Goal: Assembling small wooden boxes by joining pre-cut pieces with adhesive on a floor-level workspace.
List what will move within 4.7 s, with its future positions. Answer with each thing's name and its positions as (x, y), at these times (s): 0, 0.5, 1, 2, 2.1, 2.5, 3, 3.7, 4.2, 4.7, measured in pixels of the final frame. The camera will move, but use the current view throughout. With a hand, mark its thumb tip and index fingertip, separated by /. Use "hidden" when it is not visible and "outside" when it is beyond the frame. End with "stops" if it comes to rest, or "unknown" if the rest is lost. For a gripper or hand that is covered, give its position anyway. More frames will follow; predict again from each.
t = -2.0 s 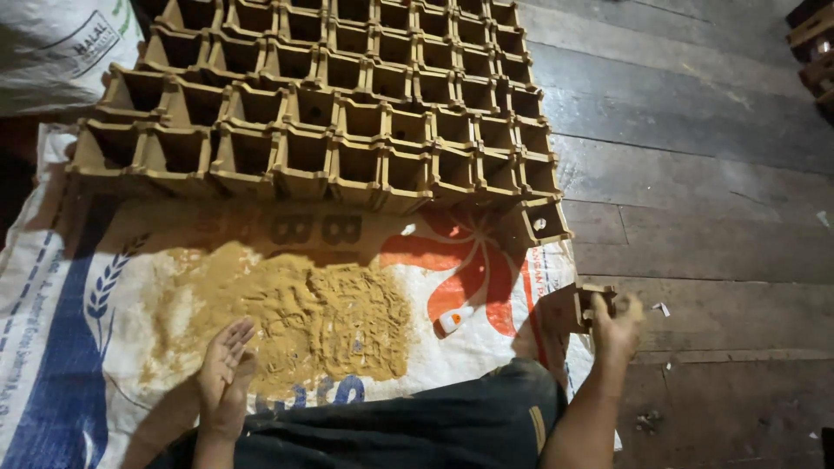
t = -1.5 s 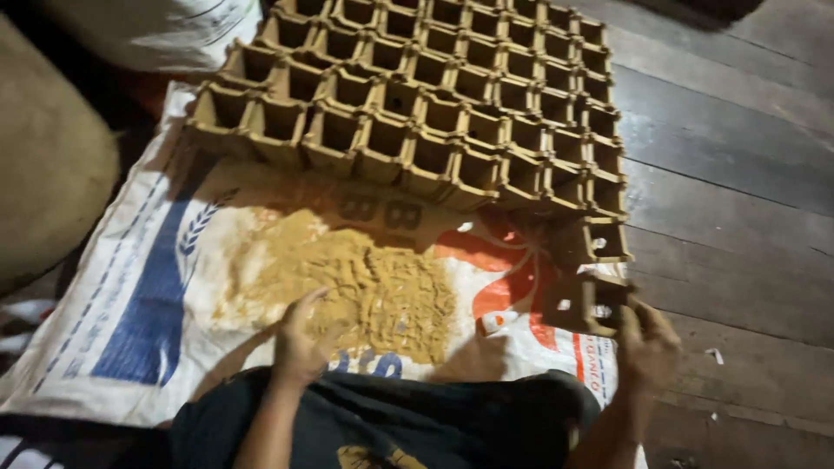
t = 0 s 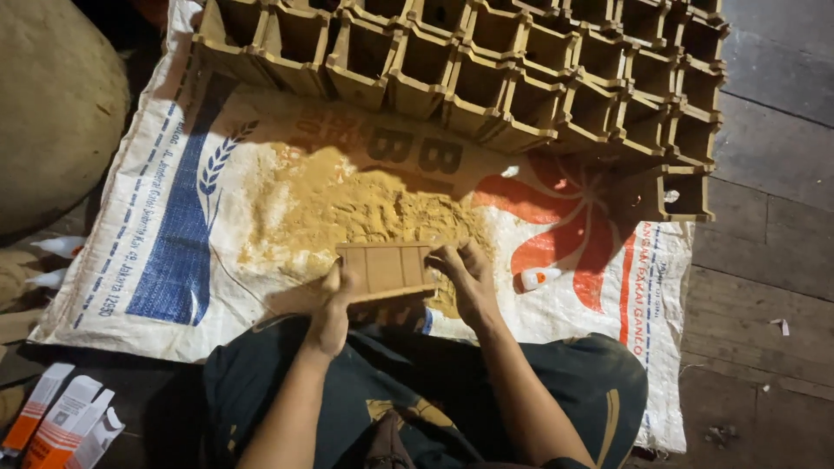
left hand: (357, 270)/(367, 253) (377, 289)/(362, 281) (368, 293)/(356, 277) (370, 294)/(361, 282) (376, 292)/(367, 279) (384, 299)/(363, 278) (380, 297)/(361, 267) (381, 299)/(361, 269) (388, 304)/(359, 266) (392, 301)/(362, 262)
right hand: (444, 248)/(440, 250) (428, 267)/(434, 256) (430, 255)/(433, 239) (416, 258)/(424, 251) (428, 246)/(429, 237) (428, 248)/(433, 249) (410, 271)/(419, 258) (412, 256)/(416, 245) (435, 247)/(439, 248) (400, 269)/(408, 251)

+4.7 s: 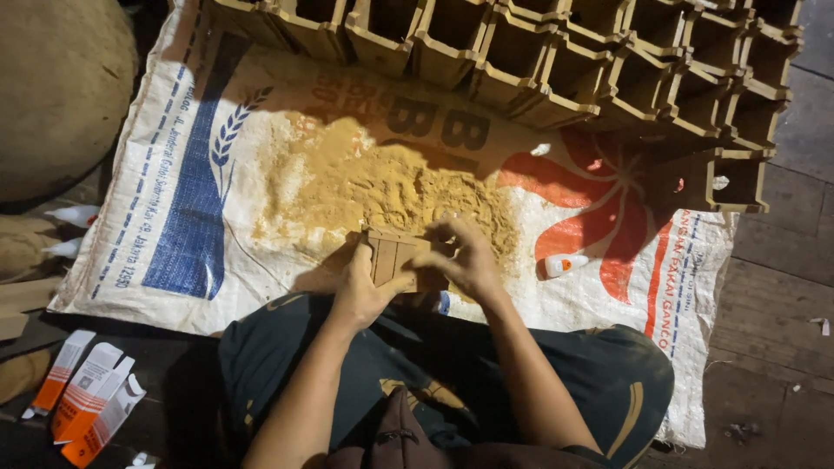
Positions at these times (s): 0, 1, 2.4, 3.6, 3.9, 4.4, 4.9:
left hand: (410, 285)/(380, 243) (410, 280)/(382, 242) (412, 287)/(384, 247) (415, 290)/(388, 268) (395, 289)/(384, 267) (409, 290)/(389, 258) (410, 295)/(386, 256)
right hand: (421, 253)/(430, 235) (439, 208)/(440, 206) (444, 210)/(447, 212) (447, 205)/(451, 208) (389, 249)/(399, 245) (440, 210)/(433, 199) (442, 220)/(449, 226)

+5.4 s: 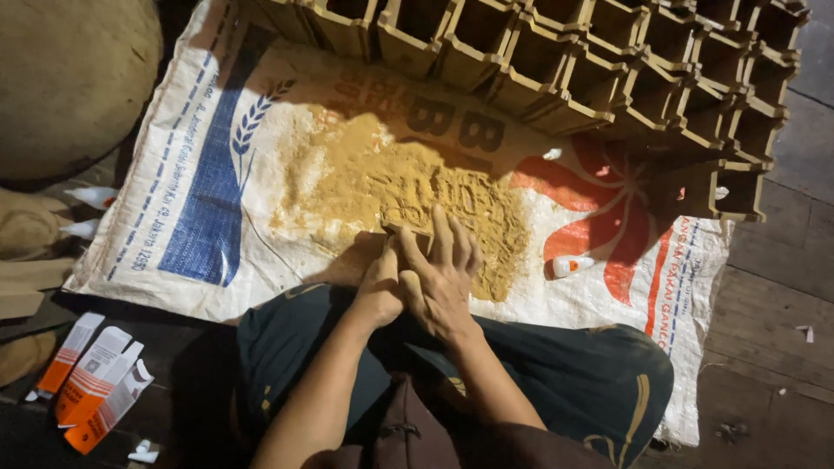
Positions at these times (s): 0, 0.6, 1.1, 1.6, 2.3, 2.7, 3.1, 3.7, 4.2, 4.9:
left hand: (419, 270)/(407, 230) (423, 282)/(411, 233) (419, 289)/(408, 239) (429, 289)/(401, 261) (429, 289)/(402, 250) (429, 290)/(404, 251) (429, 290)/(402, 258) (428, 288)/(400, 245) stops
right hand: (399, 274)/(400, 231) (398, 284)/(394, 241) (411, 284)/(410, 249) (482, 239)/(481, 229) (458, 251)/(469, 239) (477, 228)/(475, 220) (477, 234)/(480, 236) (459, 243)/(470, 225) (468, 235)/(465, 236) (442, 251)/(454, 233)

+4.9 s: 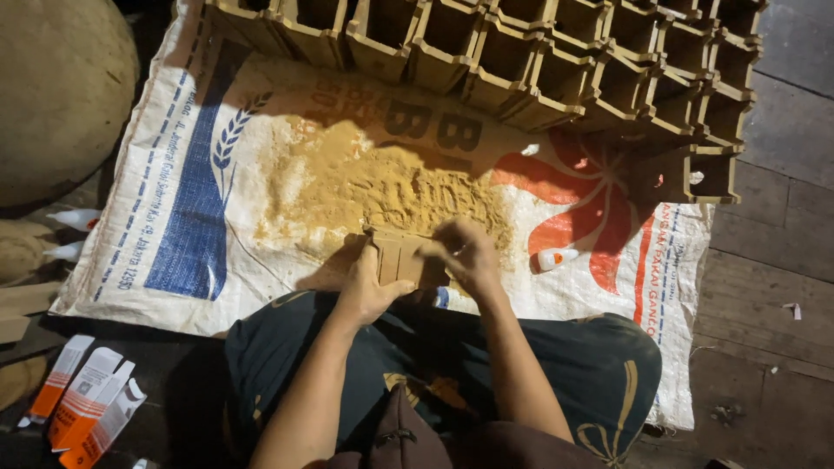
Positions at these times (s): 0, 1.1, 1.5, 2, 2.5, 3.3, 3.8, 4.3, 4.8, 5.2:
small white glue bottle with orange label: (556, 258) (556, 258) (556, 258) (556, 258) (556, 258) (551, 254) (553, 257) (454, 274) (419, 276) (407, 273)
left hand: (415, 288)/(386, 252) (412, 287)/(391, 249) (411, 286)/(386, 243) (408, 286)/(394, 246) (419, 289)/(390, 258) (419, 286)/(389, 254) (421, 277)/(405, 252) (377, 243)/(404, 274) (376, 245)/(392, 230) (375, 252)/(398, 230)
right hand: (425, 249)/(436, 231) (412, 269)/(413, 258) (412, 274)/(406, 255) (423, 256)/(413, 252) (463, 237)/(461, 239) (536, 239)/(550, 244) (530, 256)/(551, 252) (451, 281)/(462, 260) (425, 282)/(429, 269) (418, 283)/(419, 270)

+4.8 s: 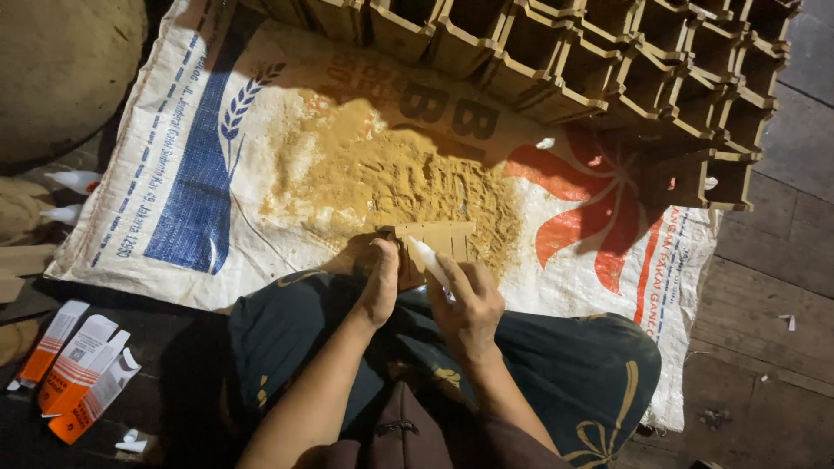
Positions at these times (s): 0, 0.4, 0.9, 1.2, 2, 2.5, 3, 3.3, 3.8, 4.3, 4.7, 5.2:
small white glue bottle with orange label: (431, 263) (420, 259) (419, 261) (418, 262) (433, 262) (444, 261) (453, 260) (459, 260) (468, 259) (480, 258) (467, 259) (464, 257)
left hand: (390, 229)/(403, 215) (389, 236)/(410, 216) (388, 235)/(417, 218) (387, 236)/(416, 217) (388, 240)/(414, 223) (393, 237)/(420, 213) (385, 239)/(405, 221) (384, 236)/(411, 214) (380, 240)/(402, 222) (379, 242)/(399, 224) (379, 242)/(400, 225) (381, 239)/(409, 224)
right hand: (434, 271)/(440, 257) (427, 270)/(430, 257) (425, 270)/(426, 260) (423, 270)/(424, 260) (439, 267)/(437, 259) (447, 268)/(446, 258) (457, 265)/(457, 258) (461, 264)/(463, 257) (469, 262)/(472, 255) (481, 260)/(484, 253) (467, 262)/(471, 255) (467, 260)/(470, 255)

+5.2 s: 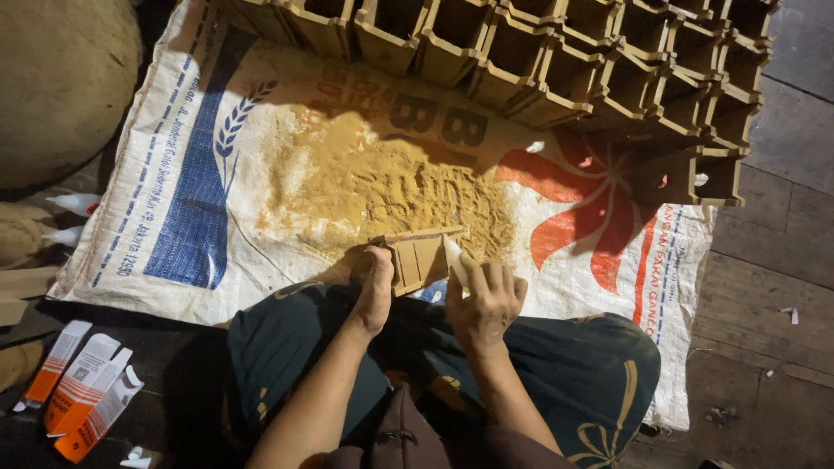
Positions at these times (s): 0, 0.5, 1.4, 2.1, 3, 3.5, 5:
small tapered wooden box: (421, 258) (421, 260) (330, 211) (375, 230) (384, 239) (376, 232) (380, 239)
small white glue bottle with orange label: (456, 262) (530, 257) (539, 248) stops
left hand: (374, 247)/(402, 231) (374, 244)/(397, 270) (274, 214)/(291, 196) (331, 212)/(335, 199) (346, 212)/(357, 208) (331, 210)/(347, 206) (335, 212)/(360, 218)
right hand: (460, 265)/(462, 259) (518, 252)/(536, 249) (415, 262)/(418, 241) (414, 251)/(421, 245) (413, 266)/(432, 245) (434, 232)/(441, 225) (400, 249)/(419, 245)

